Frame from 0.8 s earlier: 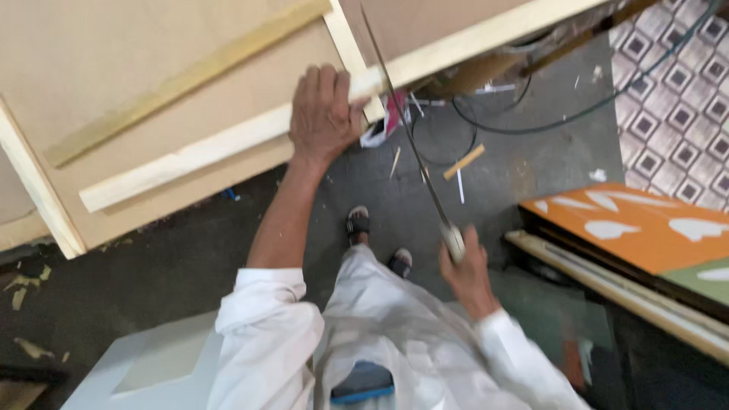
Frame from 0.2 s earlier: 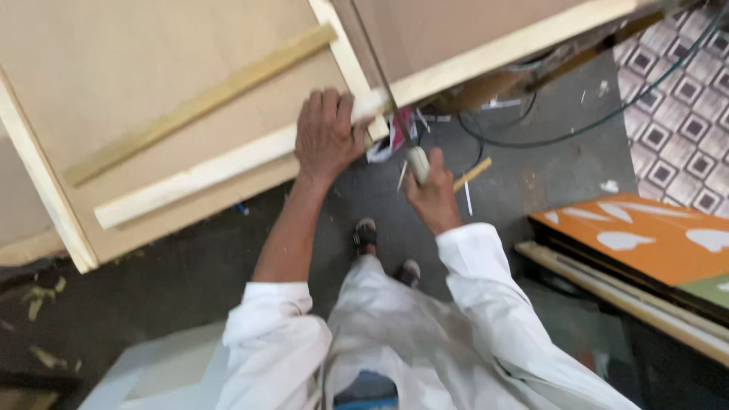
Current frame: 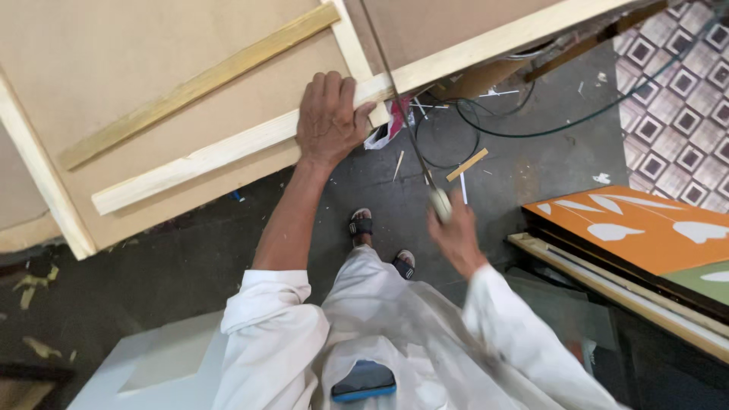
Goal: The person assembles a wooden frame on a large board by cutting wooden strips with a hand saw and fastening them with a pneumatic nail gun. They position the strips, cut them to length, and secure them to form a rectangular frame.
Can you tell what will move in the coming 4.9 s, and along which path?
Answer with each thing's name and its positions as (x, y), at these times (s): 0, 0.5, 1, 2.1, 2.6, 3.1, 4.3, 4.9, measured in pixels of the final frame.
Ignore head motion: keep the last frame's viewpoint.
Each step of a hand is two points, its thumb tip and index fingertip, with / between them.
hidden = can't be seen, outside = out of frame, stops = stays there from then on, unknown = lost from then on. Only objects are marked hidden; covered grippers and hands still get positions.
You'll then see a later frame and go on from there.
hand saw with cream handle: (410, 134) (392, 82) (421, 153) outside stops
pale wooden strip: (241, 143) (242, 146) (243, 146) (247, 138) (200, 86) (57, 165) outside outside
darker yellowish wooden strip: (202, 85) (202, 85) (202, 85) (202, 85) (208, 69) (61, 172) outside outside
pale wooden strip: hidden hidden hidden outside outside outside (201, 166) (218, 173)
left hand: (376, 107)/(355, 90) (374, 108)/(352, 89) (374, 108)/(351, 91) (245, 155)/(240, 125) (198, 99)/(195, 71) (48, 186)/(31, 140) (142, 245)/(97, 220) (121, 234)/(107, 217)
right hand: (426, 195)/(439, 183) (420, 174)/(435, 164) (435, 210)/(448, 194) (419, 68)/(427, 24) outside outside (341, 124)/(313, 115) (340, 152)/(319, 135)

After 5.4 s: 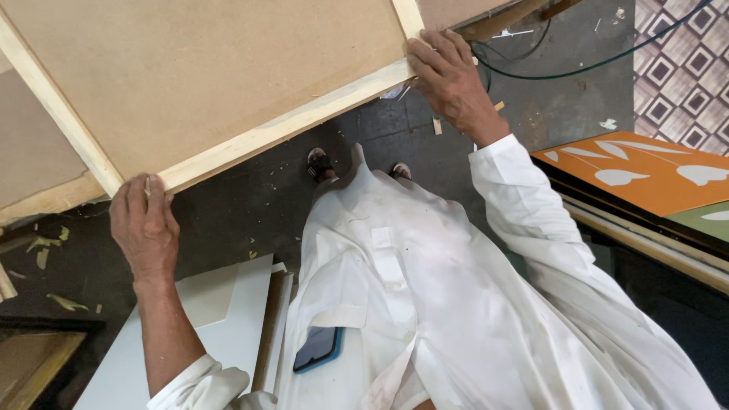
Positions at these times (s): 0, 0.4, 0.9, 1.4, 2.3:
left hand: (166, 195)/(156, 183) (167, 196)/(160, 185) (166, 194)/(164, 180) (221, 187)/(206, 163) (349, 109)/(343, 94)
right hand: (416, 88)/(413, 62) (417, 84)/(418, 74) (420, 83)/(421, 74) (420, 71)/(421, 65) outside

